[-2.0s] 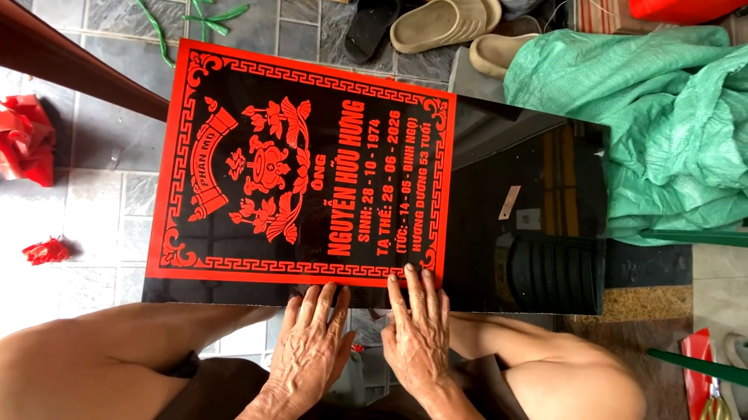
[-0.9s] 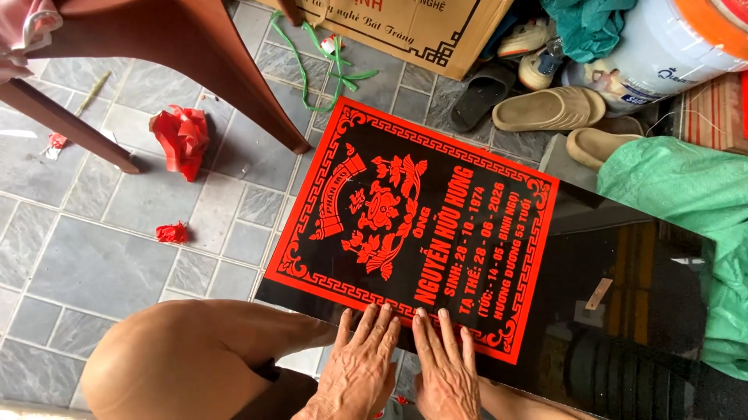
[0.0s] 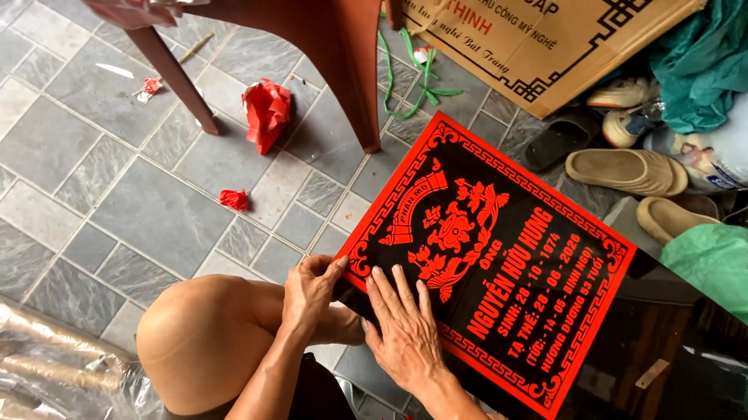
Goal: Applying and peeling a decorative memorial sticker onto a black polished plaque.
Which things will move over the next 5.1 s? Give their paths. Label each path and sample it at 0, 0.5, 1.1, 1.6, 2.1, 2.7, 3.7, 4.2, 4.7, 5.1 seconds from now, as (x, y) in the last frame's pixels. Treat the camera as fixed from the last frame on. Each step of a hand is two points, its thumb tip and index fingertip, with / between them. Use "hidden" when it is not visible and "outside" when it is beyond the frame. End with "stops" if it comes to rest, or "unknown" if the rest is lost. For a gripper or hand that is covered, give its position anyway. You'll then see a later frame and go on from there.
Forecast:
left hand: (343, 256)/(337, 263) (330, 255)/(337, 254) (325, 253)/(331, 253) (323, 252)/(330, 252) (323, 251)/(330, 252) (325, 256)/(333, 258) (324, 260)/(327, 260) (320, 263)/(321, 262) (368, 269)/(352, 234) (391, 286)/(373, 243)
right hand: (367, 327)/(371, 280) (343, 286)/(346, 248) (343, 272)/(346, 240) (334, 273)/(336, 240) (332, 246)/(346, 213) (363, 172)/(394, 147) (355, 174)/(395, 151) (372, 148)/(410, 126) (386, 157)/(421, 133) (404, 163)/(435, 138)

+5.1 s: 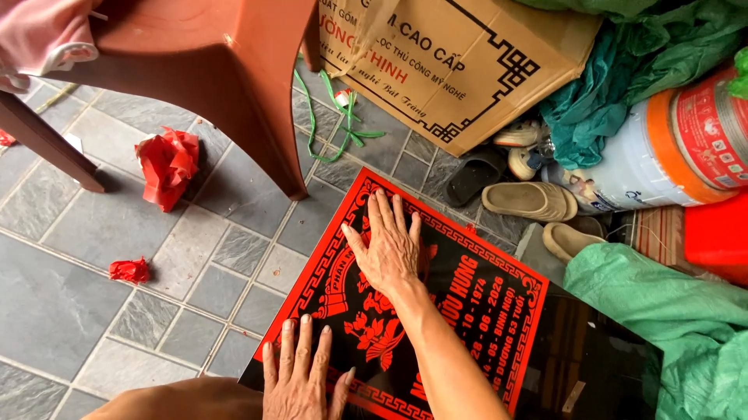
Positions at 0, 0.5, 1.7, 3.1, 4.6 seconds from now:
small metal razor blade: (574, 396) (574, 396) (574, 396) (574, 396) (583, 369)
left hand: (349, 373)/(323, 329) (364, 393)/(338, 346) outside/(355, 373) (379, 416)/(372, 369) outside/(367, 372)
right hand: (348, 229)/(378, 196) (349, 236)/(381, 200) (395, 369)/(403, 341) (392, 376)/(395, 349) (577, 377)/(582, 377)

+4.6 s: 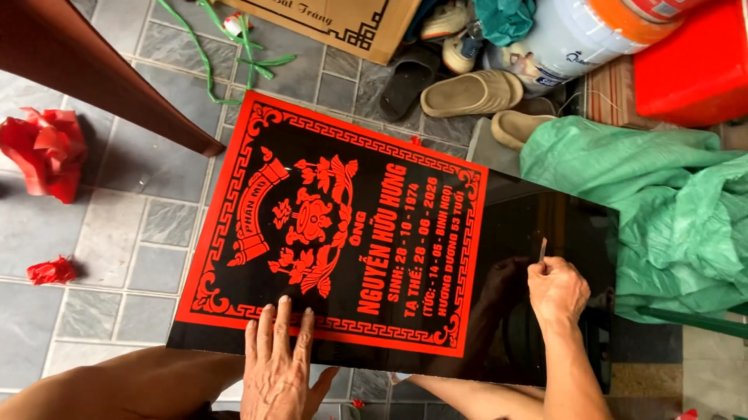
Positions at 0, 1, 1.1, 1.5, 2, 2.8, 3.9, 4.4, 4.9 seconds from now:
small metal razor blade: (542, 252) (514, 326) (507, 333) (487, 328) (483, 310) (460, 296) (463, 293) (453, 288) hidden
left hand: (337, 370)/(312, 302) (337, 369)/(318, 308) (345, 375)/(331, 316) (407, 391)/(403, 337) (405, 375)/(397, 320) (391, 378)/(389, 324) (384, 361)/(388, 328) stops
right hand: (539, 263)/(545, 262) (512, 339)/(504, 329) (505, 341)/(496, 334) (475, 336)/(466, 327) (464, 308)/(453, 305) (446, 300)/(437, 299) (461, 304)/(460, 292) (457, 299)/(462, 286) (405, 321)/(405, 288)

